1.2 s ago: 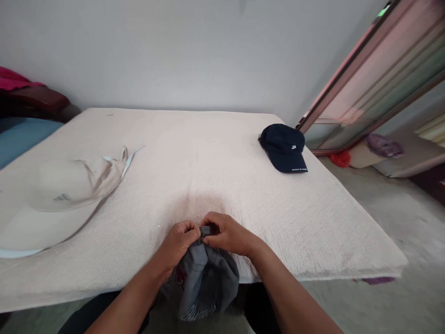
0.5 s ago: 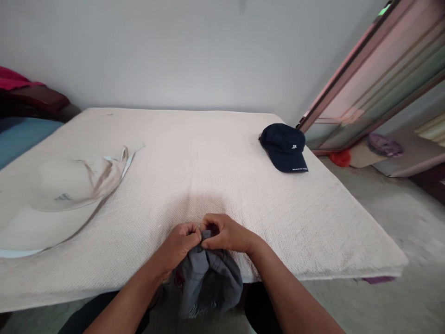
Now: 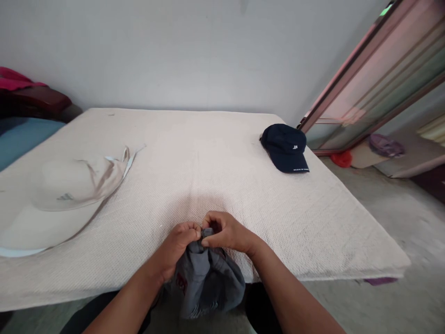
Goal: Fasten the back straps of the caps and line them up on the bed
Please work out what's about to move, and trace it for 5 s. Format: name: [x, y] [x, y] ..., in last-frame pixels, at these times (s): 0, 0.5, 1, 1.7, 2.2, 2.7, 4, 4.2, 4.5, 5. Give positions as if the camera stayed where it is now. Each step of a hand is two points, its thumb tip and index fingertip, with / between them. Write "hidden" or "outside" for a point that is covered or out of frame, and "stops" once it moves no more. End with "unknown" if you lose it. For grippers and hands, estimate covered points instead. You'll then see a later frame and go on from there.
gray baseball cap with lettering: [209, 276] [210, 277] [210, 277] [210, 275] [210, 274] [211, 277] [173, 217] [183, 207] [200, 197] [249, 150]
left hand: [200, 236]/[197, 237] [202, 239]/[198, 239] [201, 236]/[197, 236] [203, 229]/[202, 231] [197, 225]/[196, 229] [208, 235]/[211, 238] [131, 197]/[134, 185] [144, 197]/[148, 188] [155, 197]/[162, 197] [177, 201]/[181, 199]
right hand: [203, 244]/[207, 231] [204, 246]/[206, 234] [204, 245]/[208, 232] [205, 239]/[211, 229] [207, 236]/[212, 227] [211, 229]/[213, 221] [222, 235]/[212, 228] [233, 207]/[233, 208] [248, 194]/[247, 196] [264, 160]/[270, 166]

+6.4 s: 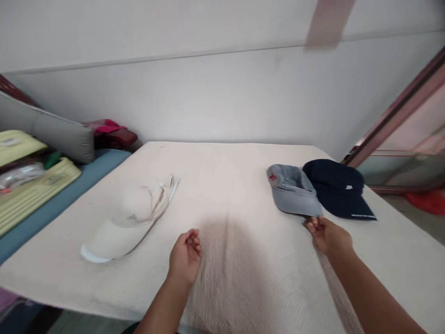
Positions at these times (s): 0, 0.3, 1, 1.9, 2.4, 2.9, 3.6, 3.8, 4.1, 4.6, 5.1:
beige baseball cap: [130, 217] [130, 217] [130, 217] [141, 217] [226, 246] [215, 273] [245, 317] [241, 319] [241, 324] stops
left hand: [193, 233]/[191, 231] [159, 239]/[156, 236] [140, 235]/[140, 238] [163, 237]/[164, 229] [234, 301]/[228, 274] [182, 227]/[194, 229] [238, 277]/[244, 268] [231, 273]/[236, 262] [231, 259]/[233, 258] [232, 264]/[233, 259] [235, 265]/[236, 259]

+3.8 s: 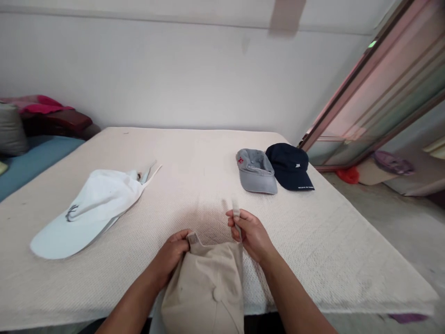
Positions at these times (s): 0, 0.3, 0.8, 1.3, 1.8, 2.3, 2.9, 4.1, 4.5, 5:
beige baseball cap: [205, 288] [205, 291] [205, 292] [205, 294] [204, 294] [203, 294] [203, 294] [203, 297] stops
left hand: [196, 250]/[201, 240] [196, 238]/[198, 237] [196, 242]/[199, 238] [200, 243]/[202, 237] [200, 243]/[203, 238] [199, 240]/[201, 238] [199, 240]/[200, 237] [200, 241]/[200, 240] [202, 244]/[203, 245] [202, 245]/[203, 245]
right hand: [234, 215]/[229, 214] [230, 214]/[227, 220] [232, 216]/[231, 222] [221, 227]/[224, 233] [211, 239]/[217, 245] [212, 238]/[218, 245] [212, 235]/[220, 243] [211, 244]/[220, 250] [213, 248]/[222, 253] [215, 246]/[220, 250]

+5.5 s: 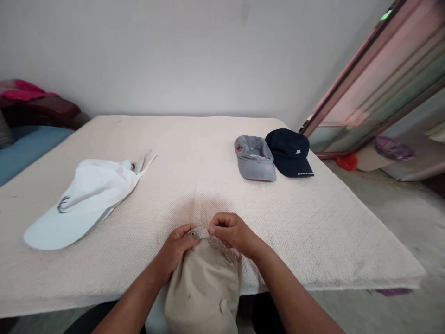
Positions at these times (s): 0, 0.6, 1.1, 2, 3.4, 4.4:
beige baseball cap: [204, 283] [204, 283] [203, 285] [202, 289] [202, 289] [204, 293]
left hand: [202, 235]/[203, 234] [203, 234]/[203, 236] [202, 235]/[203, 238] [204, 238]/[202, 242] [202, 240]/[201, 242] [207, 248]/[203, 246]
right hand: [210, 229]/[215, 234] [209, 229]/[214, 230] [206, 230]/[212, 234] [206, 232]/[204, 229] [210, 238]/[219, 244] [217, 242]/[214, 236]

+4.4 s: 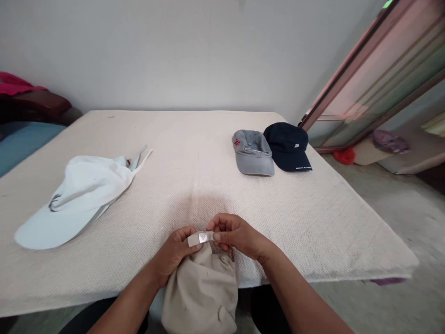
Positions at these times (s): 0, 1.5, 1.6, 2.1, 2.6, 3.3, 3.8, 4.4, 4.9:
beige baseball cap: [201, 289] [203, 294] [203, 292] [204, 293] [206, 295] [205, 293] [204, 294] [216, 276] [171, 224]
left hand: [204, 244]/[200, 242] [207, 248]/[208, 245] [206, 246]/[210, 242] [206, 245]/[205, 247] [209, 247]/[206, 251] [208, 243]/[217, 249] [204, 246]/[214, 246] [191, 252]/[206, 237] [121, 200]/[128, 184]
right hand: [214, 237]/[211, 231] [214, 247]/[209, 238] [214, 241]/[210, 235] [214, 245]/[217, 243] [209, 245]/[211, 241] [204, 239]/[211, 246] [210, 237]/[216, 242] [232, 203]/[231, 210] [220, 214]/[207, 217]

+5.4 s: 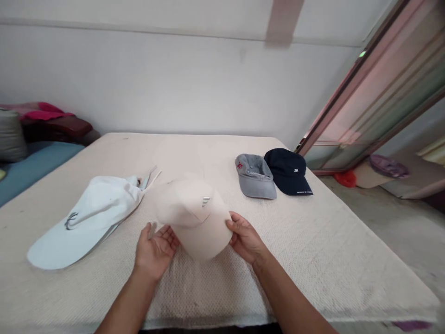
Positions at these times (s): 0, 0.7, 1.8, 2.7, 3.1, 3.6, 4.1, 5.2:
beige baseball cap: [191, 213] [221, 168] [218, 172] stops
white baseball cap with black logo: [89, 219] [89, 219] [89, 219] [89, 219] [84, 216] [156, 222] [213, 257] [211, 296]
left hand: [157, 223]/[165, 221] [180, 231]/[179, 230] [111, 230]/[111, 229] [99, 229]/[100, 228] [105, 223]/[102, 220] [184, 254]/[178, 245] [175, 229]/[185, 231] [203, 247]/[208, 243]
right hand: [228, 220]/[222, 215] [233, 180]/[237, 184] [236, 215]/[239, 210] [203, 236]/[201, 232] [188, 236]/[186, 238] [206, 215]/[184, 219] [242, 243]/[232, 237] [241, 227]/[239, 225]

